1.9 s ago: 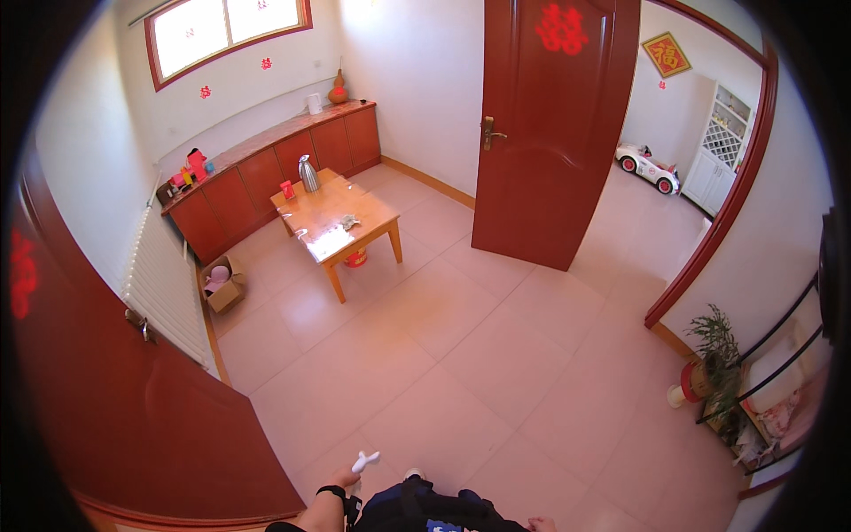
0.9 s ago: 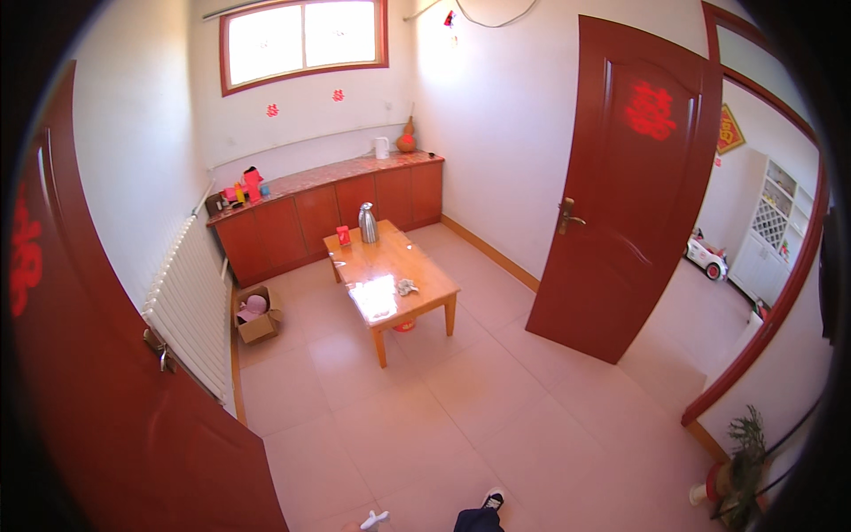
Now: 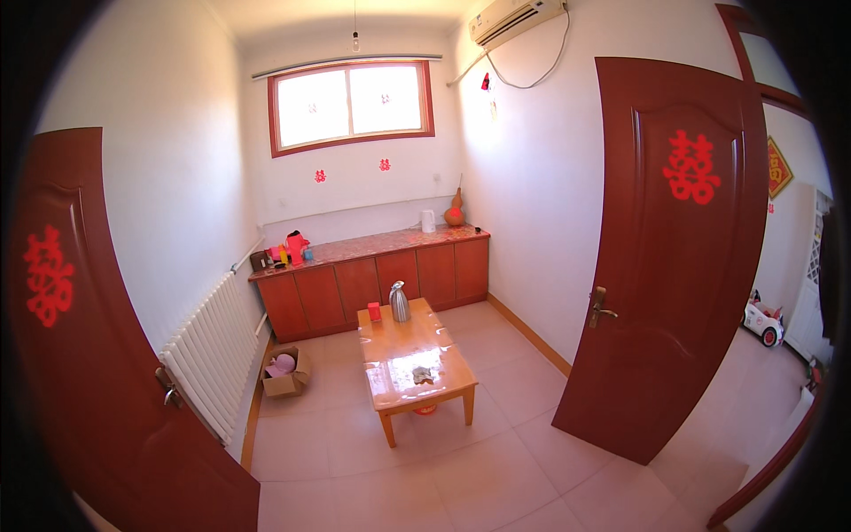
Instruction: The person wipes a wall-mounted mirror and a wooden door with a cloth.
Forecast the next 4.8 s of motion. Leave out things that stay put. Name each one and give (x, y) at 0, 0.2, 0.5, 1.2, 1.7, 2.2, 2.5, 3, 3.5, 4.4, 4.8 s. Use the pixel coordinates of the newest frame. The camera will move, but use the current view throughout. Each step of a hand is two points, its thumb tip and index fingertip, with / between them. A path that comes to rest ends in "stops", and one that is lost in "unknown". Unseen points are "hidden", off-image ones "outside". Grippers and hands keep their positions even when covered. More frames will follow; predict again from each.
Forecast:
white cloth: (391, 525) (414, 505) (451, 470) (599, 386) (628, 372) (682, 366) (704, 396) (726, 415) (755, 400) (769, 374) (776, 366)
left hand: (452, 515)/(457, 506) (467, 502)/(471, 493) (512, 468)/(517, 461) (597, 389)/(598, 383) (625, 390)/(628, 388) (676, 377)/(684, 371) (696, 389)/(701, 391) (734, 409)/(733, 412) (761, 384)/(759, 386) (766, 357)/(765, 360) (773, 350)/(771, 353)
right hand: (534, 499)/(527, 500) (547, 485)/(540, 486) (569, 460)/(562, 460) (610, 387)/(601, 388) (632, 368)/(625, 370) (684, 363)/(677, 366) (701, 399)/(698, 402) (725, 417)/(722, 424) (759, 409)/(756, 416) (777, 381)/(775, 384) (784, 375)/(782, 378)

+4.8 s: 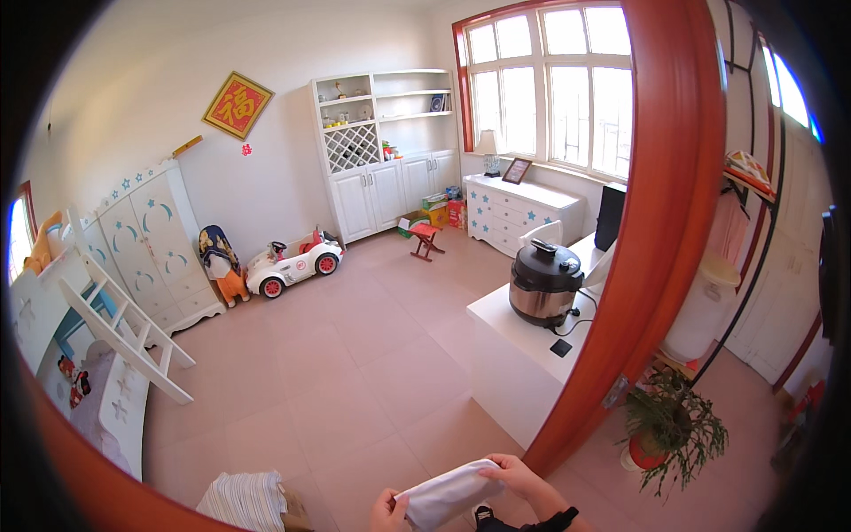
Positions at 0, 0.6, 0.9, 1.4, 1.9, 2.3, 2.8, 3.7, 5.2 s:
white cloth: (449, 495) (476, 402) (450, 387) (391, 329) (334, 330) (300, 332) (255, 316) (269, 297) (298, 257)
left hand: (407, 497)/(406, 496) (477, 379)/(480, 383) (441, 365)/(445, 367) (379, 325)/(381, 329) (307, 334)/(312, 334) (290, 339)/(287, 338) (249, 309)/(249, 313) (258, 294)/(256, 294) (292, 262)/(296, 260)
right hand: (481, 470)/(475, 468) (459, 401)/(449, 411) (439, 375)/(425, 387) (383, 333)/(377, 337) (342, 309)/(338, 317) (296, 330)/(296, 335) (264, 310)/(263, 323) (288, 294)/(287, 297) (299, 251)/(310, 249)

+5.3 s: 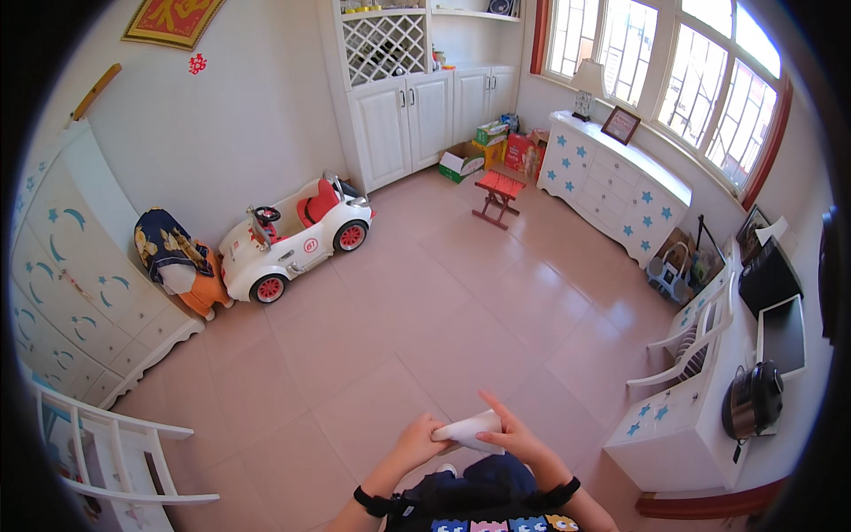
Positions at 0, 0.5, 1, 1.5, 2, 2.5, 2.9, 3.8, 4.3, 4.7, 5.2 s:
white cloth: (469, 431) (493, 406) (584, 339) (657, 349) (703, 402) (682, 340) (678, 346) (717, 359) (718, 451) (694, 507) outside
left hand: (454, 446)/(450, 429) (477, 399)/(471, 394) (578, 335)/(572, 309) (636, 323)/(636, 314) (655, 296)/(656, 299) (675, 288)/(677, 292) (679, 311)/(681, 319) (718, 354)/(727, 359) (723, 440)/(736, 439) (705, 495)/(712, 503) outside
right hand: (480, 437)/(482, 401) (510, 395)/(503, 391) (597, 329)/(578, 331) (674, 351)/(664, 348) (715, 410)/(709, 406) (701, 346)/(695, 353) (693, 348)/(684, 358) (720, 367)/(708, 366) (715, 457)/(705, 456) (685, 516)/(680, 511) outside

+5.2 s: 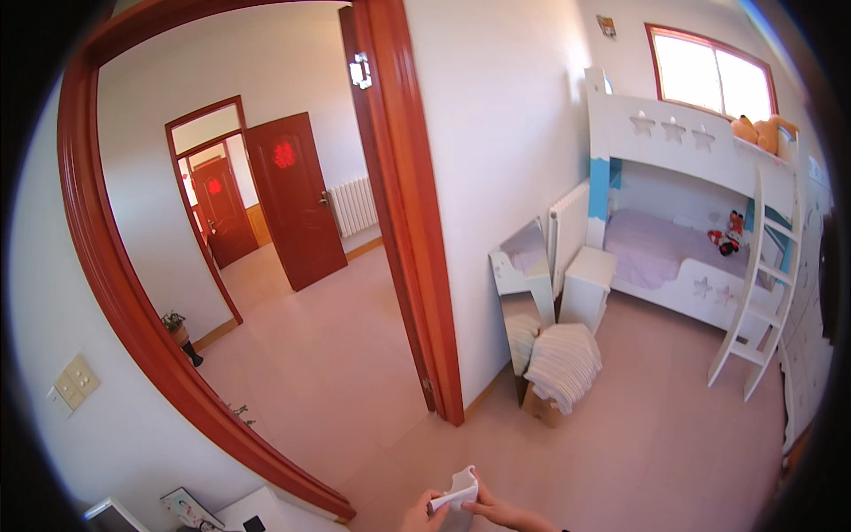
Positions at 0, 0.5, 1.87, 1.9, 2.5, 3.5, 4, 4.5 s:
white cloth: (457, 497) (358, 473) (333, 354) (333, 353) (350, 334) (318, 294) (303, 291) (312, 271)
left hand: (446, 511)/(441, 501) (352, 456)/(343, 442) (319, 343)/(314, 340) (319, 342)/(314, 340) (344, 324)/(342, 326) (308, 282)/(306, 282) (288, 288)/(286, 287) (301, 272)/(294, 270)
right hand: (464, 509)/(463, 490) (366, 462)/(368, 460) (332, 351)/(330, 352) (333, 350)/(331, 351) (353, 329)/(352, 329) (325, 304)/(331, 308) (322, 291)/(324, 295) (328, 266)/(326, 269)

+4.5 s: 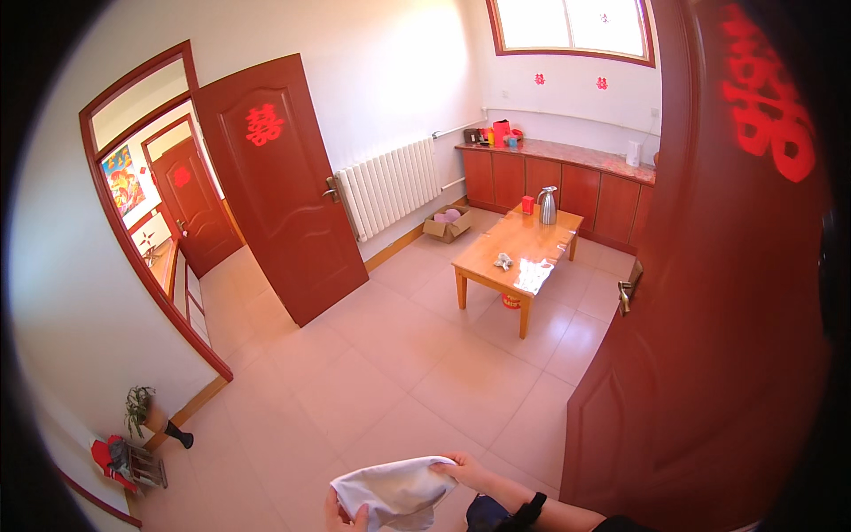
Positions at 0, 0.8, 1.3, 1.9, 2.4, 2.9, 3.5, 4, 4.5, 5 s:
white cloth: (395, 491) (468, 381) (495, 357) (466, 298) (435, 280) (428, 280) (425, 261) (452, 237) (449, 236) (444, 222)
left hand: (368, 506)/(338, 487) (465, 381)/(462, 350) (485, 365)/(494, 343) (459, 306)/(468, 290) (430, 288)/(437, 270) (425, 287)/(431, 269) (431, 274)/(439, 264) (449, 232)/(450, 227) (436, 229)/(433, 226) (450, 222)/(448, 216)
right hand: (433, 465)/(425, 464) (475, 381)/(468, 381) (502, 361)/(493, 364) (475, 303)/(467, 308) (446, 282)/(441, 286) (442, 283)/(434, 289) (437, 261)/(431, 268) (452, 239)/(449, 244) (463, 234)/(460, 238) (453, 220)/(447, 228)

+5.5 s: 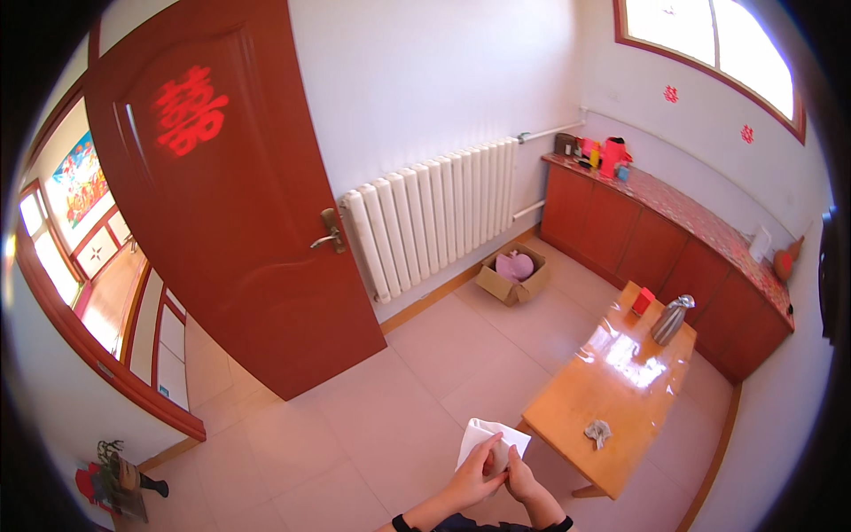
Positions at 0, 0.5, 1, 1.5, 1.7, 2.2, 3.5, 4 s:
white cloth: (489, 446) (381, 426) (313, 421) (292, 351) (273, 354) (227, 385) (164, 457) (154, 416)
left hand: (508, 475)/(500, 436) (388, 448)/(381, 418) (288, 423)/(284, 400) (270, 370)/(273, 365) (265, 375)/(264, 380) (231, 392)/(235, 393) (170, 459)/(170, 456) (148, 411)/(150, 413)
right hand: (514, 447)/(486, 451) (388, 433)/(381, 438) (320, 404)/(316, 402) (292, 328)/(288, 327) (262, 336)/(259, 339) (218, 382)/(217, 387) (168, 455)/(154, 451) (159, 418)/(155, 424)

